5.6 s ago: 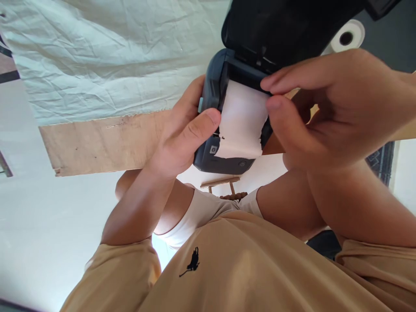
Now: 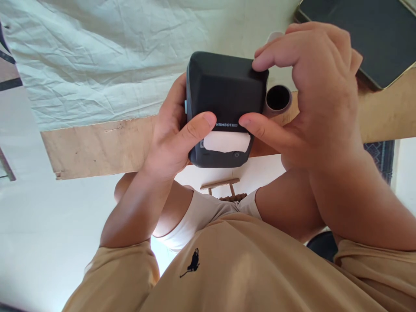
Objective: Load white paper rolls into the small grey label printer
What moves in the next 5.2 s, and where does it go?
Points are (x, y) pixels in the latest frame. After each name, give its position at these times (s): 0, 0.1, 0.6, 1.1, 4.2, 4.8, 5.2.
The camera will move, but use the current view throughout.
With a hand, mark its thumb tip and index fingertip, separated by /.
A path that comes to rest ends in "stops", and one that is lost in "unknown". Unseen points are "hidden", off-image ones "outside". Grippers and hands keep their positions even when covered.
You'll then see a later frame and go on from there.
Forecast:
small grey label printer: (226, 107) (226, 108) (222, 101) (221, 101) (218, 103) (222, 103) (222, 103)
thin white paper roll with wide black core: (278, 101) (278, 101) (278, 101) (278, 101) (278, 101) (276, 117) (273, 110)
thick white paper roll with narrow core: (227, 142) (227, 142) (224, 139) (224, 136) (317, 54) (309, 49) (309, 49)
right hand: (237, 128)/(248, 72) (238, 124)/(249, 72) (238, 113)/(248, 62) (242, 110)/(241, 64) (290, 85)/(313, 31) (258, 130)/(256, 111) (270, 127)/(259, 103)

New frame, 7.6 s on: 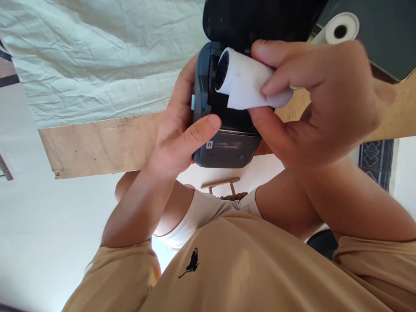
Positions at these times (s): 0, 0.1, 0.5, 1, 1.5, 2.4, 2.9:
small grey label printer: (229, 108) (228, 109) (233, 103) (235, 102) (234, 102) (231, 97) (232, 97)
thin white paper roll with wide black core: (250, 81) (250, 82) (233, 112) (235, 140) (228, 142) (227, 136) (228, 135)
left hand: (216, 73)/outside (220, 71)/outside (222, 130)/(214, 50) (224, 134)/(213, 55) (233, 117)/(226, 87) (247, 117)/(222, 89) (230, 83)/(230, 78)

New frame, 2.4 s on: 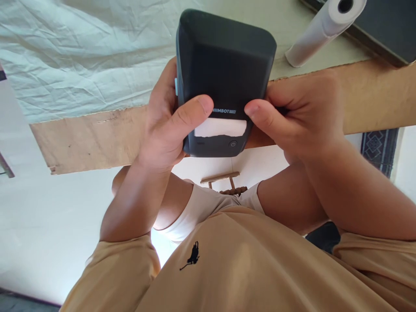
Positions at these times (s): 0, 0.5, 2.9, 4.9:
small grey label printer: (223, 83) (223, 82) (224, 90) (217, 95)
thin white paper roll with wide black core: (221, 127) (221, 127) hidden (298, 82)
left hand: (237, 101)/(214, 75) (216, 60)/(222, 62) (199, 82)/(212, 78) (203, 71)/(210, 74)
right hand: (237, 103)/(292, 125) (243, 98)/(277, 126) unknown

